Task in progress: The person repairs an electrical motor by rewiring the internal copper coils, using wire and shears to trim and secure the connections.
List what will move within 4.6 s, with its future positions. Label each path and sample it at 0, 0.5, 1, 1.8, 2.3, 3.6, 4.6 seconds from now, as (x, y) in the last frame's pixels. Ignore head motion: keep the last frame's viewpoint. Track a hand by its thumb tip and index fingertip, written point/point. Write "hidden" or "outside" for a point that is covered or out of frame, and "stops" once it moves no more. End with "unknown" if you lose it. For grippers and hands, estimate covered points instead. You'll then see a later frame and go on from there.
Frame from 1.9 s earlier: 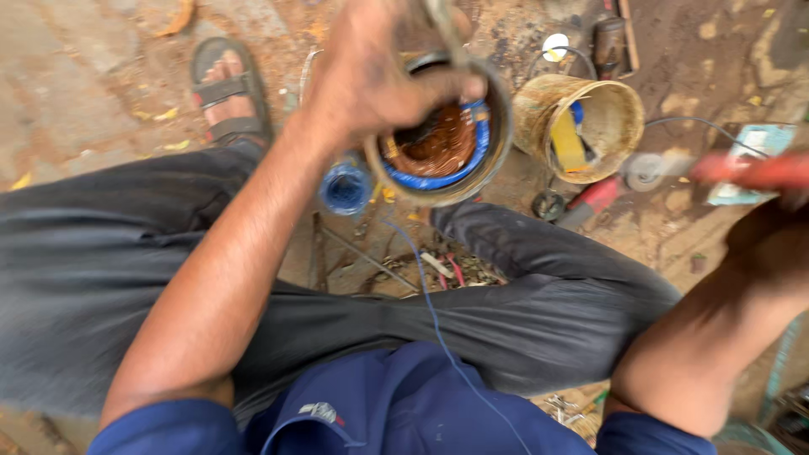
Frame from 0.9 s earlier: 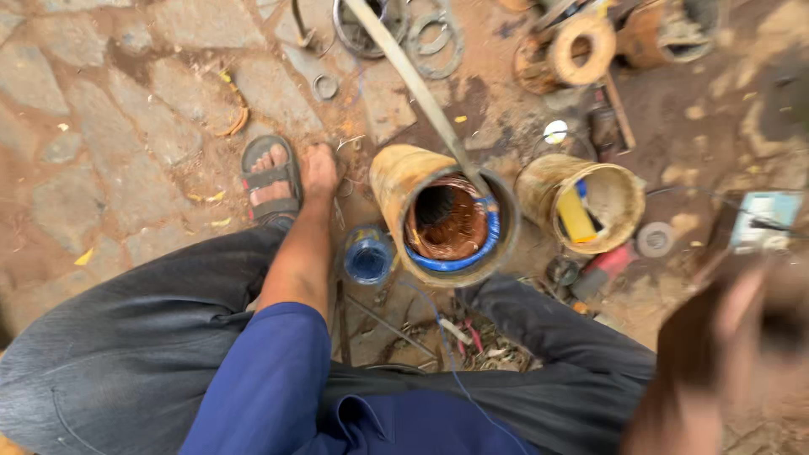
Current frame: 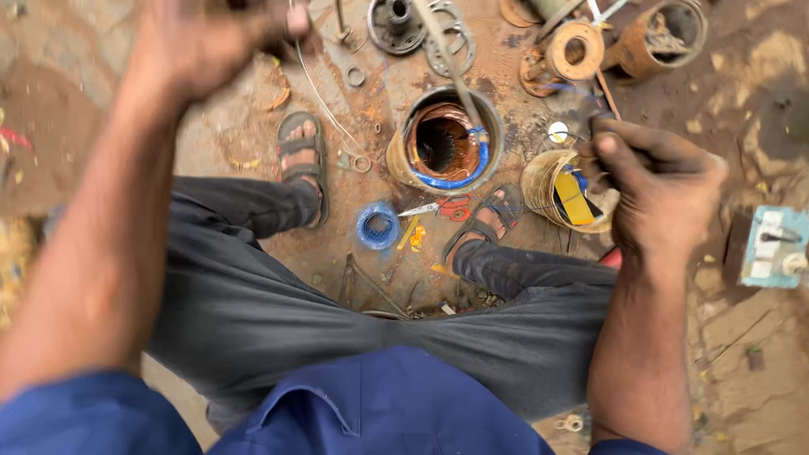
bent white wire: (316, 91) outside outside (497, 67) (493, 22) (470, 139) (452, 152)
length of thin blue twine: (575, 91) (529, 132) (526, 114) (464, 142) hidden (481, 93) hidden
left hand: (305, 33)/(300, 47) (441, 138)/(445, 136) (445, 109)/(431, 98) (436, 168)/(454, 143) (418, 171)/(433, 144) (444, 194)/(450, 168) (431, 190)/(440, 172)
right hand: (602, 132)/(609, 121) (576, 159)/(583, 149) (559, 131)/(565, 125) (487, 147)/(481, 140) (452, 184)/(455, 175) (520, 129)/(523, 120) (463, 146)/(468, 138)

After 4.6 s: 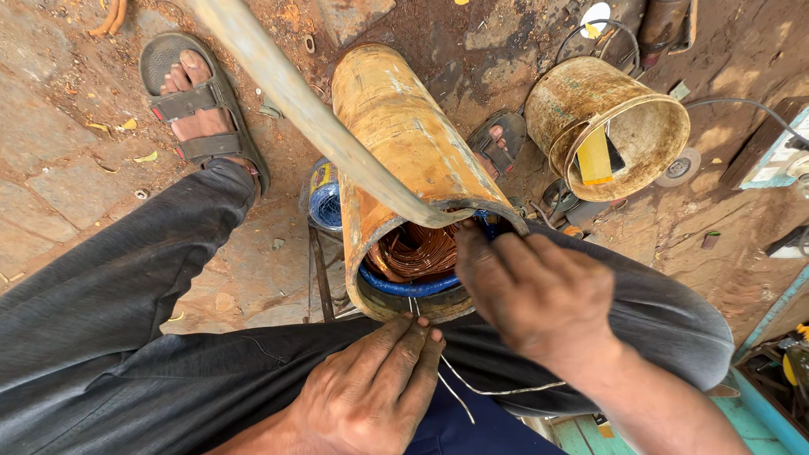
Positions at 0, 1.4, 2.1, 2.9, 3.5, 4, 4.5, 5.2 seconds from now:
bent white wire: (453, 373) (449, 430) outside (471, 420) (534, 409) (560, 434) (545, 395) (488, 358)
length of thin blue twine: hidden hidden (411, 272) (468, 401) outside (575, 350) (520, 242) (425, 289)
left hand: (418, 364)/(429, 332) (408, 423)/(431, 398) outside (468, 438)/(448, 443) (487, 436)/(485, 441) (475, 450)/(486, 437) (480, 409)/(476, 399) (443, 372)/(437, 343)
right hand: (464, 253)/(473, 239) (430, 250)/(438, 252) (405, 327)/(396, 308) (449, 400)/(446, 384) outside (662, 291)/(655, 264) (529, 252)/(542, 234) (458, 247)/(473, 251)

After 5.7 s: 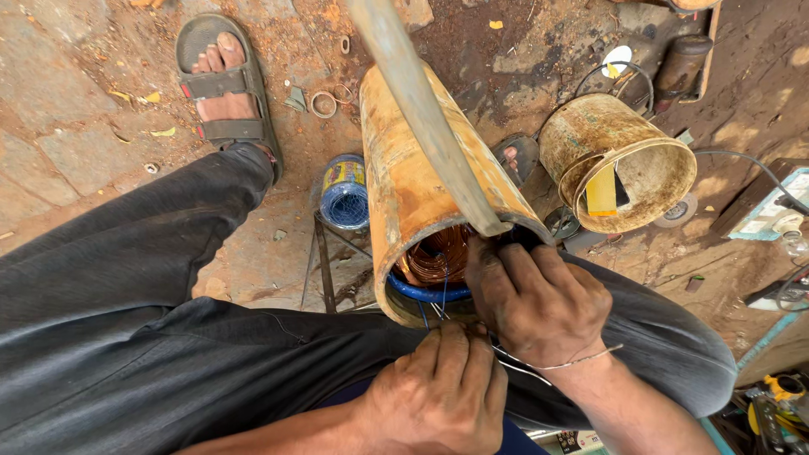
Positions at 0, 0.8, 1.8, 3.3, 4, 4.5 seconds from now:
bent white wire: (508, 359) (496, 369) (464, 377) (431, 371) (409, 364) (395, 360)
length of thin blue twine: (444, 291) (492, 254) (436, 295) (419, 331) (451, 309) hidden
left hand: (486, 373)/(463, 349) (445, 368)/(458, 329) (433, 366)/(439, 343) outside (447, 356)/(420, 333) (448, 433)/(442, 421)
right hand: (482, 247)/(487, 253) (578, 245)/(584, 253) (466, 258)/(470, 252) (459, 319)/(447, 306) (441, 329)/(437, 315) (475, 304)/(470, 296)

